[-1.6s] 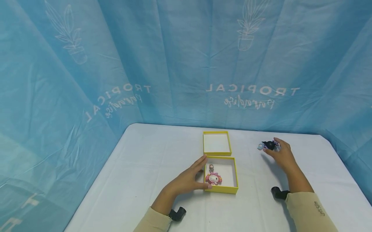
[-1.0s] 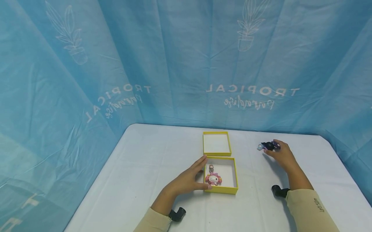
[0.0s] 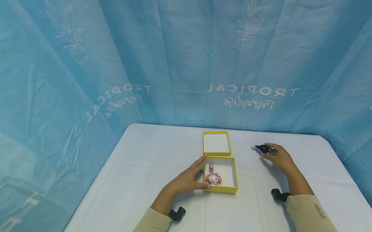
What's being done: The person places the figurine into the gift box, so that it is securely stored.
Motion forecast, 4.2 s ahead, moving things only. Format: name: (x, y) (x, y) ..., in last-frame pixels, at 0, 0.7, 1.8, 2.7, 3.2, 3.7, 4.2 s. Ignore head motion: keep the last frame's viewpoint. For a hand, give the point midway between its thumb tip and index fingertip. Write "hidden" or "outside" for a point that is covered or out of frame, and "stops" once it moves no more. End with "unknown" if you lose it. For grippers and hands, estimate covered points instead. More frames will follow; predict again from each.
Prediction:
black and purple Kuromi figurine: (265, 149) (262, 148) hidden (238, 154) stops

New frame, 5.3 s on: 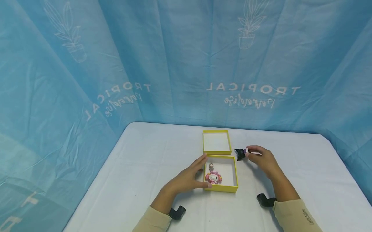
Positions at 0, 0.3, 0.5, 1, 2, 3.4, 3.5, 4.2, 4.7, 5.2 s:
black and purple Kuromi figurine: (242, 153) (243, 153) (244, 154) (244, 154) (242, 155) (234, 160) (236, 158) (236, 157) (232, 158) (231, 160)
right hand: (239, 150) (241, 149) (241, 149) (241, 148) (234, 151) (224, 158) (225, 157) (225, 157) (223, 158) (222, 161)

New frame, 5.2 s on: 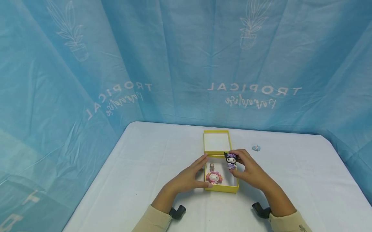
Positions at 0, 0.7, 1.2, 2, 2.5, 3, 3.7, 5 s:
black and purple Kuromi figurine: (231, 160) (229, 164) (228, 166) (228, 167) (227, 169) stops
right hand: (222, 161) (220, 164) (220, 165) (219, 167) (219, 168) (219, 168) (219, 168) (220, 161)

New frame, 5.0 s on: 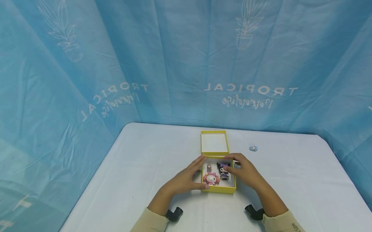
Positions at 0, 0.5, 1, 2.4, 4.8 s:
right hand: (218, 162) (223, 157) (233, 152) (247, 148) (249, 148)

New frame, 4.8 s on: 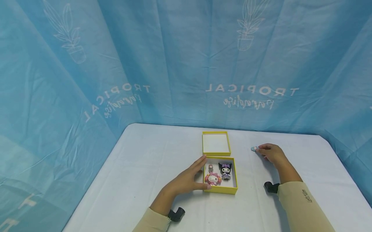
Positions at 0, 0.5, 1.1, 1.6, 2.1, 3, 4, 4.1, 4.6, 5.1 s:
small light blue figurine: (255, 149) (255, 149) (257, 149) (258, 150) (257, 151) (253, 154) (240, 161) (239, 162) (233, 168) (229, 174)
right hand: (250, 149) (251, 148) (251, 147) (251, 148) (251, 147) (246, 151) (233, 160) (232, 161) (226, 168) (222, 174)

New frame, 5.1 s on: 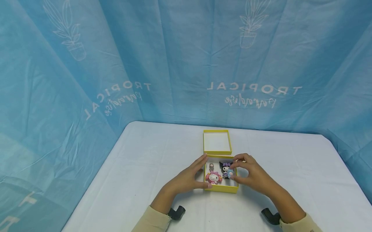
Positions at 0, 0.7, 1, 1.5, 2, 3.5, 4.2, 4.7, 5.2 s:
small light blue figurine: (230, 173) (227, 180) stops
right hand: (223, 173) (220, 179) (220, 180) (221, 182) (221, 181) (225, 155) (227, 146) (226, 143) (225, 143)

